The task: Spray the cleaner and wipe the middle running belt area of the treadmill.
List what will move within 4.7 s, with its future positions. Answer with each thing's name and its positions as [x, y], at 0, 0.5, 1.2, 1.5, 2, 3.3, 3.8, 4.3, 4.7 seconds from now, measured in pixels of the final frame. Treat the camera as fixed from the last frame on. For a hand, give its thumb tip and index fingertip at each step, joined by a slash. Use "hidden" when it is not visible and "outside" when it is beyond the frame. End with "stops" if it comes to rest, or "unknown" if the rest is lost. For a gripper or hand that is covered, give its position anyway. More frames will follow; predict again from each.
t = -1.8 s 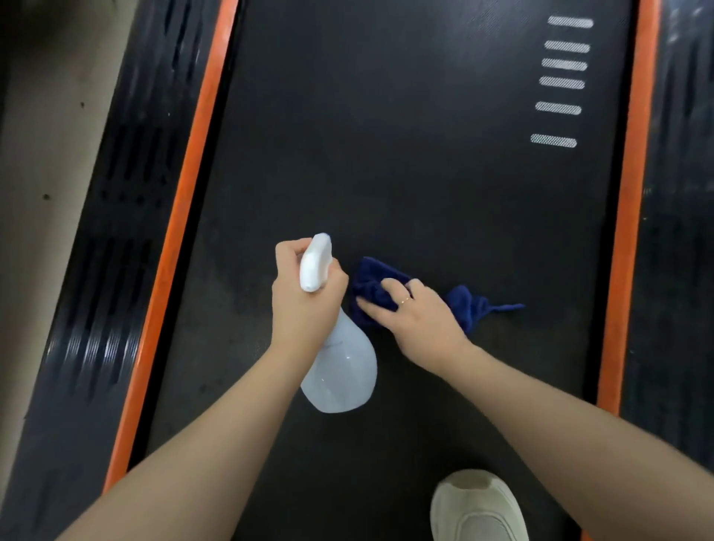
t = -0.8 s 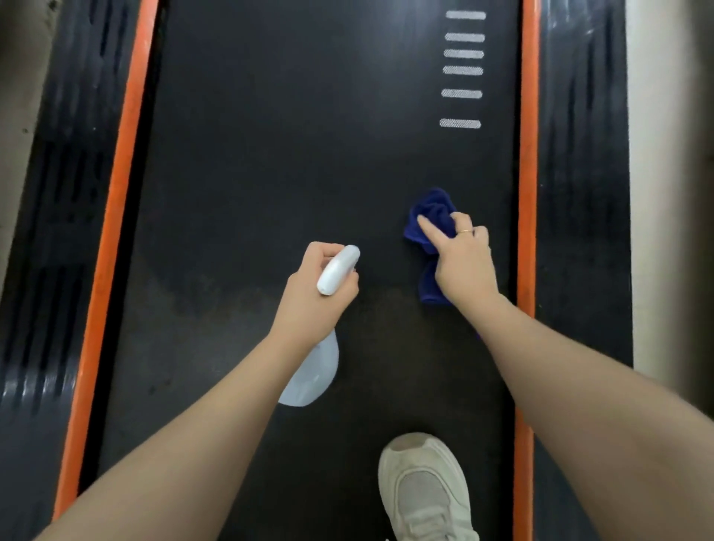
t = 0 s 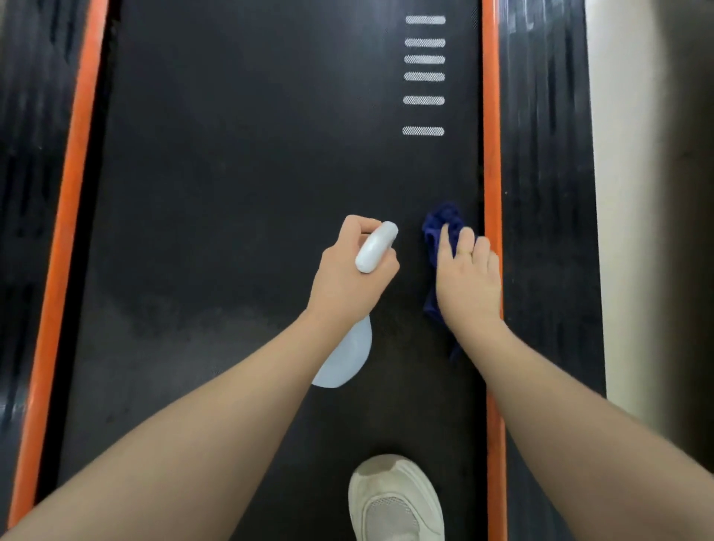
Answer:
translucent white spray bottle: [348, 319] [348, 322] [337, 339] [314, 346] [270, 359] [471, 301] [428, 257] [425, 265] [339, 384]
dark blue cloth: [444, 259] [442, 268] [424, 261] [408, 283] [386, 257] [622, 277] [532, 212] [533, 219] [479, 380]
left hand: [389, 247]/[383, 231] [395, 255]/[391, 233] [376, 269]/[368, 249] [347, 274]/[341, 255] [296, 282]/[284, 266] [552, 267]/[540, 249] [485, 192]/[474, 183] [484, 204]/[473, 194] [393, 313]/[380, 300]
right hand: [457, 263]/[450, 232] [456, 295]/[449, 275] [444, 278]/[444, 240] [436, 292]/[428, 256] [390, 276]/[386, 230] [646, 292]/[619, 257] [513, 231]/[496, 207] [516, 238]/[501, 216] [453, 386]/[436, 366]

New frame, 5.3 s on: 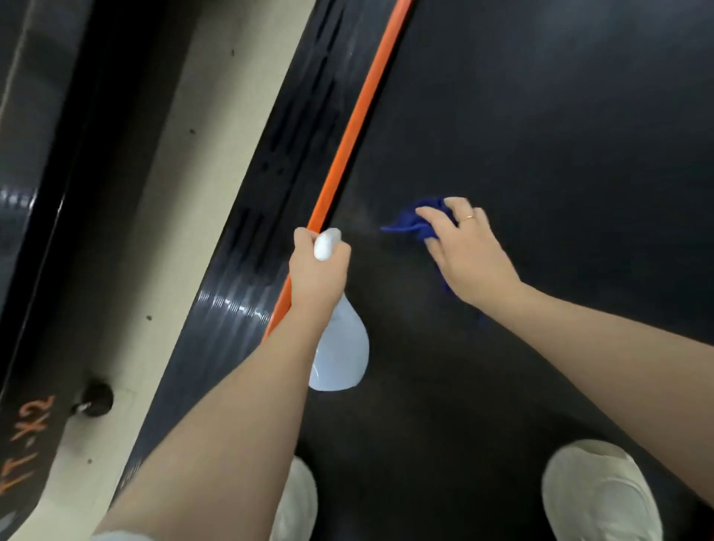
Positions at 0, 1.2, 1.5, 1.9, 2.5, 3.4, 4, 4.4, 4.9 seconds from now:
translucent white spray bottle: [335, 323] [296, 305] [298, 302] [297, 299] [298, 304] [323, 317] [330, 321] [330, 324] [309, 343]
dark blue cloth: [435, 232] [379, 246] [385, 229] [394, 238] [377, 293] [410, 295] [467, 241] [431, 260] [407, 294]
left hand: [341, 241]/[328, 247] [307, 238]/[294, 221] [308, 245]/[301, 222] [306, 252]/[305, 225] [302, 252]/[301, 224] [352, 255]/[355, 238] [356, 266]/[352, 267] [359, 268]/[361, 247] [322, 288]/[320, 255]
right hand: [427, 233]/[422, 202] [360, 269]/[346, 244] [366, 241]/[353, 215] [384, 250]/[372, 220] [350, 314]/[332, 283] [412, 298]/[374, 283] [456, 261]/[440, 231] [416, 282]/[402, 248] [406, 323]/[380, 304]

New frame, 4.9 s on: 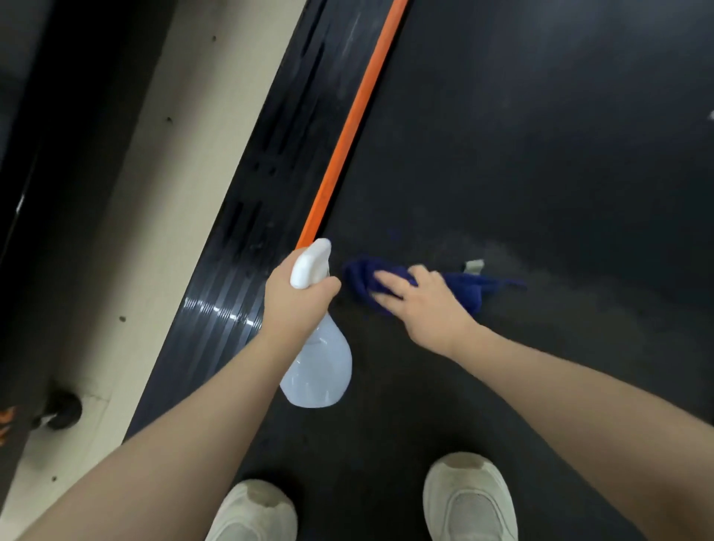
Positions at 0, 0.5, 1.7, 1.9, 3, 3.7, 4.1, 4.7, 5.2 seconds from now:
translucent white spray bottle: [316, 336] [355, 345] [379, 292] [380, 293] [398, 301] [411, 307] [416, 259] [417, 203] [410, 202]
dark blue cloth: [411, 286] [514, 303] [442, 286] [480, 254] [539, 262] [532, 292] [538, 232] [493, 137] [510, 146]
left hand: [330, 278]/[325, 243] [398, 274]/[394, 267] [405, 230]/[405, 195] [413, 235]/[411, 196] [443, 249]/[445, 210] [479, 273]/[484, 239] [456, 200]/[453, 156] [450, 145]/[440, 113] [439, 144]/[431, 110]
right hand: [410, 315]/[383, 296] [530, 287]/[517, 257] [432, 295]/[410, 283] [463, 262]/[447, 240] [522, 282]/[512, 236] [532, 317]/[514, 270] [555, 230]/[559, 180] [463, 138]/[440, 104] [501, 141]/[480, 119]

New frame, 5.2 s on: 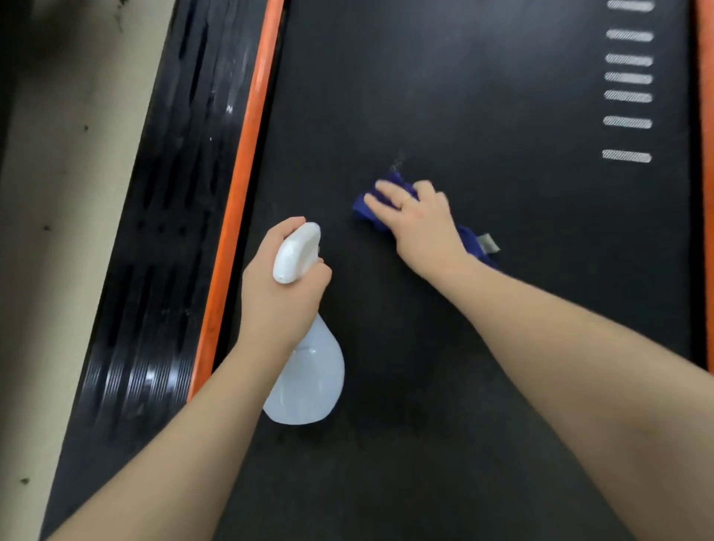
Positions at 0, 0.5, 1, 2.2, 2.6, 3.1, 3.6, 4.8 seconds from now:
translucent white spray bottle: [303, 338] [308, 341] [313, 413] [335, 458] [354, 478] [381, 498] [401, 509] [581, 538]
dark blue cloth: [415, 220] [425, 179] [443, 319] [487, 360] [557, 395] [621, 455] [568, 425] outside
left hand: [320, 266]/[307, 219] [330, 273]/[322, 223] [351, 332]/[341, 280] [397, 401]/[396, 343] [421, 417]/[430, 365] [452, 448]/[468, 391] [466, 412]/[452, 375] [676, 466]/[644, 435]
right hand: [404, 217]/[378, 195] [416, 174]/[400, 134] [415, 319]/[384, 282] [493, 381]/[484, 333] [563, 390]/[556, 341] [611, 435]/[630, 373] [517, 455]/[514, 380] outside

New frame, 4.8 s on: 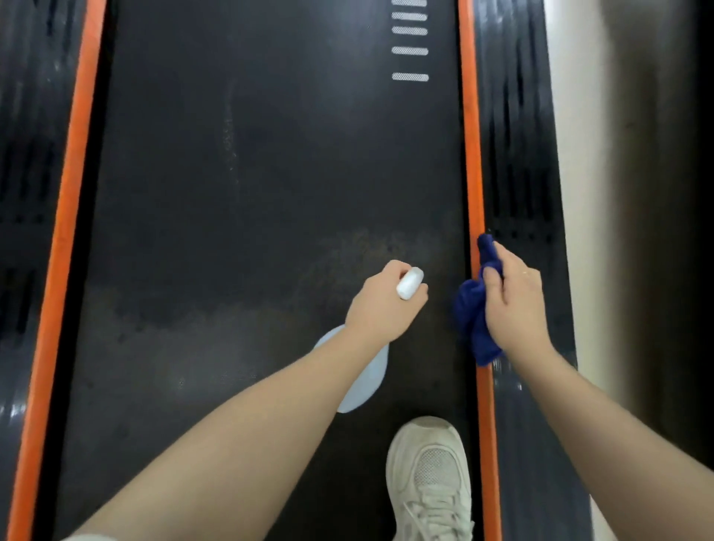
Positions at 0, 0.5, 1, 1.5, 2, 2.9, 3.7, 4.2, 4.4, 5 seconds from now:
translucent white spray bottle: [367, 349] [283, 347] [273, 334] [280, 333] [318, 304] [345, 281] [279, 343] [338, 361] [373, 358] [296, 327]
dark blue cloth: [479, 303] [383, 287] [379, 228] [382, 279] [413, 229] [437, 215] [397, 260] [443, 275] [447, 297] [387, 297]
left hand: [422, 281]/[411, 271] [302, 265]/[296, 255] [289, 257]/[284, 246] [300, 257]/[297, 243] [338, 232]/[333, 220] [358, 212]/[352, 199] [305, 272]/[301, 261] [376, 283]/[368, 276] [408, 281]/[396, 271] [307, 252]/[300, 239]
right hand: [487, 267]/[487, 241] [360, 274]/[365, 241] [374, 246]/[358, 220] [380, 298]/[353, 280] [415, 246]/[395, 226] [431, 228]/[419, 204] [382, 268]/[366, 244] [451, 261]/[440, 236] [456, 278]/[452, 249] [361, 316]/[346, 293]

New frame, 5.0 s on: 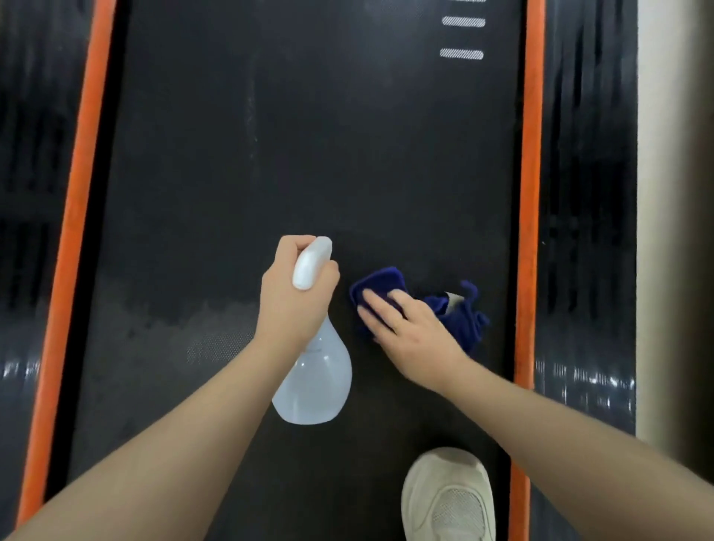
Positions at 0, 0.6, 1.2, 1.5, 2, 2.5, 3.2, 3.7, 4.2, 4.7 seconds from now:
translucent white spray bottle: [312, 345] [323, 339] [320, 351] [305, 380] [308, 377] [289, 394] [193, 430] [65, 464] outside outside
dark blue cloth: [415, 309] [434, 263] [426, 283] [459, 236] [453, 284] [402, 315] [346, 305] [288, 317] [146, 402] [26, 396]
left hand: [329, 259]/[323, 244] [350, 257]/[344, 242] [351, 269]/[343, 250] [329, 292]/[321, 276] [335, 289]/[329, 277] [293, 302]/[279, 288] [220, 338]/[205, 316] [49, 383]/[45, 371] outside outside
right hand: [384, 327]/[369, 301] [416, 272]/[392, 241] [402, 307]/[388, 261] [444, 235]/[430, 198] [431, 298]/[418, 261] [375, 333]/[350, 304] [322, 324]/[301, 281] [265, 309]/[247, 275] [117, 381]/[103, 349] [35, 400]/outside

